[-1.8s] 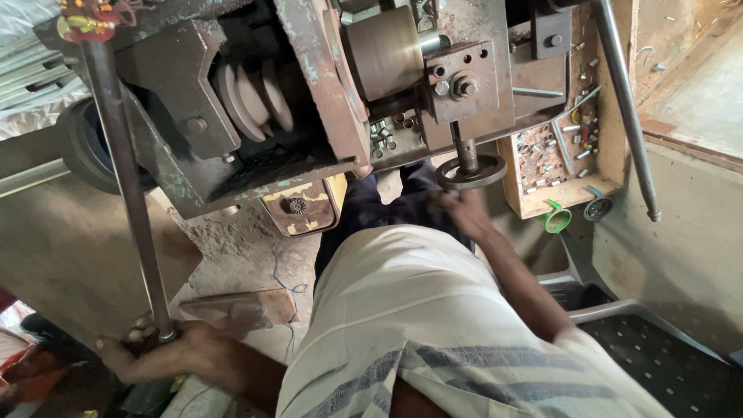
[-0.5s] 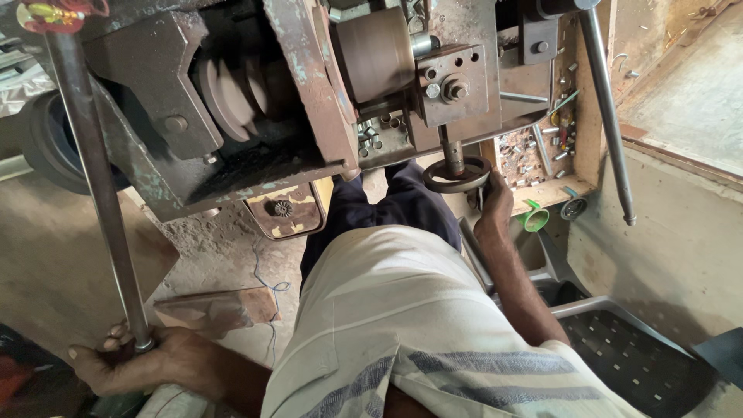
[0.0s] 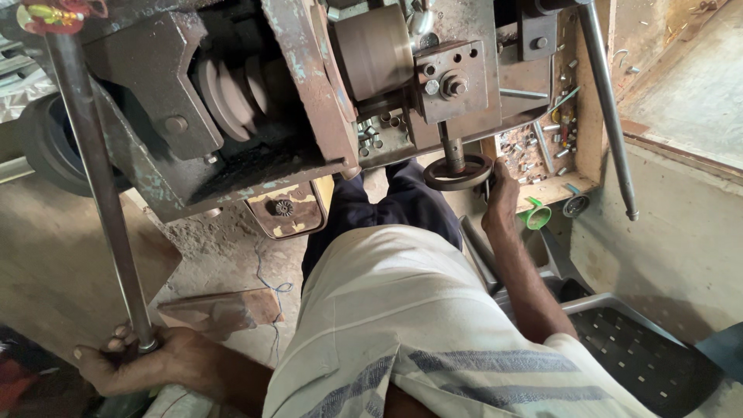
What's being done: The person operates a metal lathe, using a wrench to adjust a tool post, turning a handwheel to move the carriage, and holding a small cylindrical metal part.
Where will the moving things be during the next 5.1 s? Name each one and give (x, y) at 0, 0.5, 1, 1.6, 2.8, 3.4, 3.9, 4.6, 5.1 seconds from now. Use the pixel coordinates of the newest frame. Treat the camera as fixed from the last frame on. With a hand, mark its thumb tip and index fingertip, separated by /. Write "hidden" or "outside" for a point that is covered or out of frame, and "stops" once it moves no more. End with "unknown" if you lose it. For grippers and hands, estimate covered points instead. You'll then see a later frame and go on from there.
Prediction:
left hand: (75, 362)/(97, 351) (76, 355)/(90, 341) (140, 331)/(114, 343) (70, 358)/(86, 346) (77, 368)/(80, 351) (72, 358)/(90, 349) (114, 345)/(104, 346) (82, 370)/(83, 357) (72, 366)/(75, 347)
right hand: (501, 161)/(478, 162) (470, 174)/(464, 181) (450, 172)/(452, 176) (439, 198)/(431, 193) (495, 168)/(476, 164) (473, 201)/(460, 203) (435, 186)/(432, 182) (468, 186)/(453, 194) (492, 174)/(474, 172)

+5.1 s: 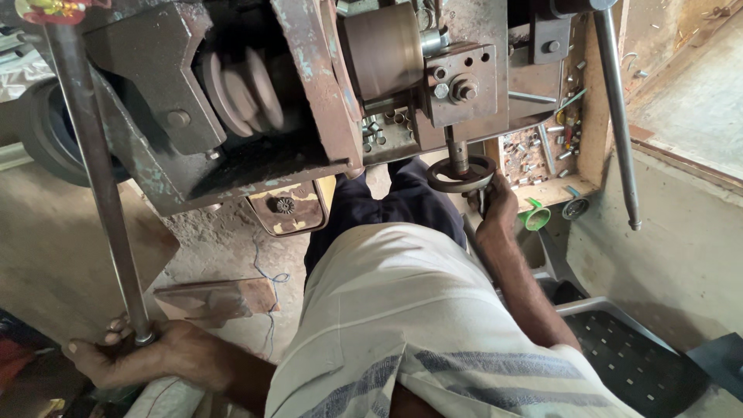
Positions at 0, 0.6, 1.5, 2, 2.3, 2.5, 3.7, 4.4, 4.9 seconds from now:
left hand: (76, 356)/(78, 338) (76, 360)/(85, 345) (98, 350)/(115, 346) (75, 356)/(90, 343) (77, 358)/(86, 345) (81, 357)/(89, 343) (71, 351)/(82, 340) (71, 353)/(81, 337) (71, 356)/(90, 342)
right hand: (499, 174)/(481, 171) (502, 166)/(480, 168) (452, 174)/(456, 175) (468, 182)/(465, 171) (454, 203)/(445, 200) (496, 179)/(477, 179) (471, 176)/(467, 179) (441, 196)/(435, 191) (470, 193)/(456, 194)

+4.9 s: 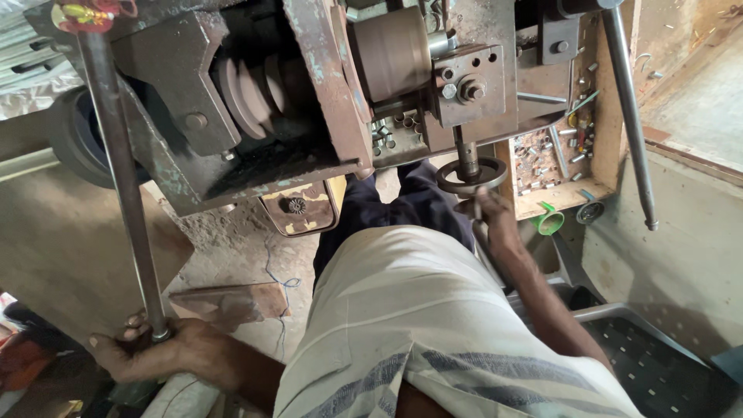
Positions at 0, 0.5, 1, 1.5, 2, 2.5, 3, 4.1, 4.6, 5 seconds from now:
left hand: (90, 347)/(108, 334) (102, 344)/(111, 326) (96, 344)/(105, 328) (98, 345)/(108, 330) (116, 341)/(128, 334) (96, 347)/(109, 332) (93, 345)/(105, 333) (98, 342)/(113, 332) (114, 333)/(119, 329) (93, 343)/(106, 333)
right hand: (482, 195)/(468, 195) (515, 178)/(496, 173) (517, 171)/(499, 167) (457, 182)/(457, 177) (464, 176)/(468, 174) (479, 184)/(472, 179) (504, 181)/(485, 180) (466, 178)/(460, 188) (446, 195)/(441, 198) (447, 187)/(440, 183)

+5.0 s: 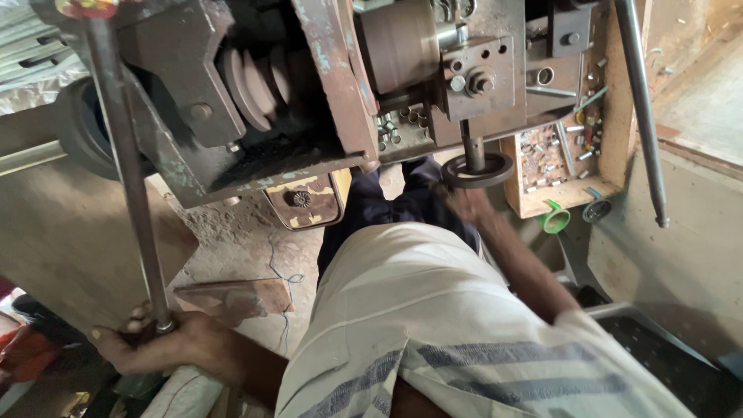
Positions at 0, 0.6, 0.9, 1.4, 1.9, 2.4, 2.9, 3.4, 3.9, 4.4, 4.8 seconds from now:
right hand: (452, 184)/(445, 180) (481, 188)/(467, 194) (515, 176)/(496, 176) (520, 169)/(501, 164) (494, 173)/(479, 182) (471, 200)/(463, 205) (453, 191)/(447, 188) (471, 196)/(461, 197) (516, 173)/(498, 172) (524, 165)/(504, 163) (481, 176)/(468, 185)

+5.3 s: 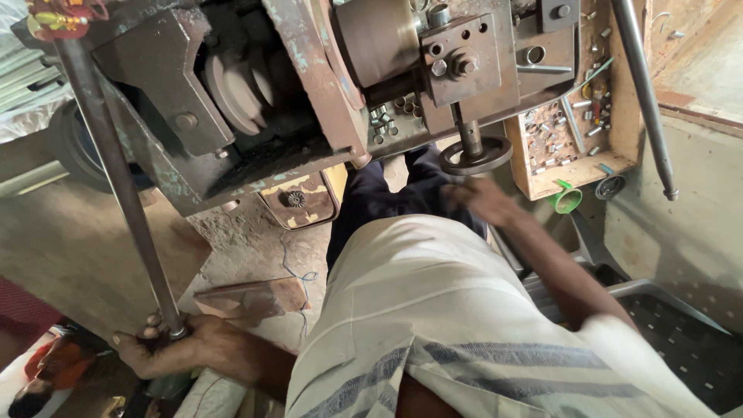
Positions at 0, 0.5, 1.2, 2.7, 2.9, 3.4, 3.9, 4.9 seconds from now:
left hand: (113, 344)/(128, 338) (103, 345)/(117, 332) (109, 355)/(121, 338) (130, 347)/(145, 346) (115, 350)/(131, 342) (110, 353)/(115, 337) (104, 353)/(111, 336) (111, 356)/(119, 345)
right hand: (469, 192)/(457, 192) (459, 182)/(452, 177) (508, 158)/(482, 172) (472, 154)/(475, 152) (446, 174)/(449, 169) (449, 183)/(451, 176) (531, 156)/(502, 182) (463, 192)/(453, 194)

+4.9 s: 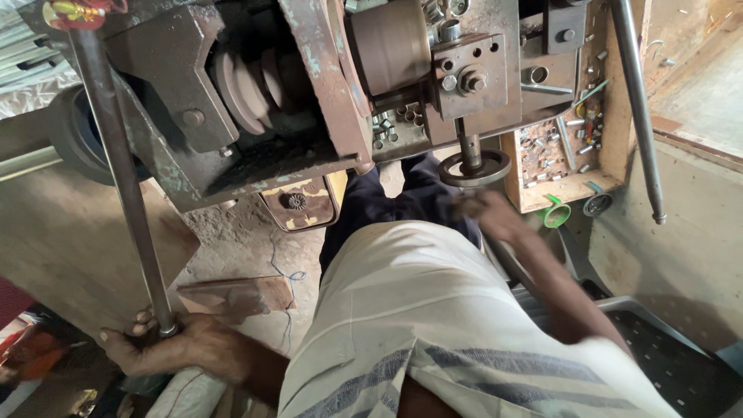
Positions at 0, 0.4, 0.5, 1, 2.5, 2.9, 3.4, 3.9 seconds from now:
long steel lever: (125, 181) (140, 178) (128, 177) (131, 179) (129, 177) (139, 177) (137, 175) (132, 180)
left hand: (105, 341)/(114, 329) (125, 335)/(139, 326) (116, 338)/(115, 322) (101, 336)/(103, 317) (100, 337)/(101, 317) (116, 332)/(131, 329) (98, 334)/(99, 316) (107, 337)/(103, 320)
right hand: (466, 199)/(456, 201) (459, 172)/(458, 172) (447, 185)/(445, 185) (460, 193)/(457, 192) (487, 167)/(483, 177) (476, 178)/(473, 168) (492, 172)/(485, 167) (515, 170)/(485, 176)

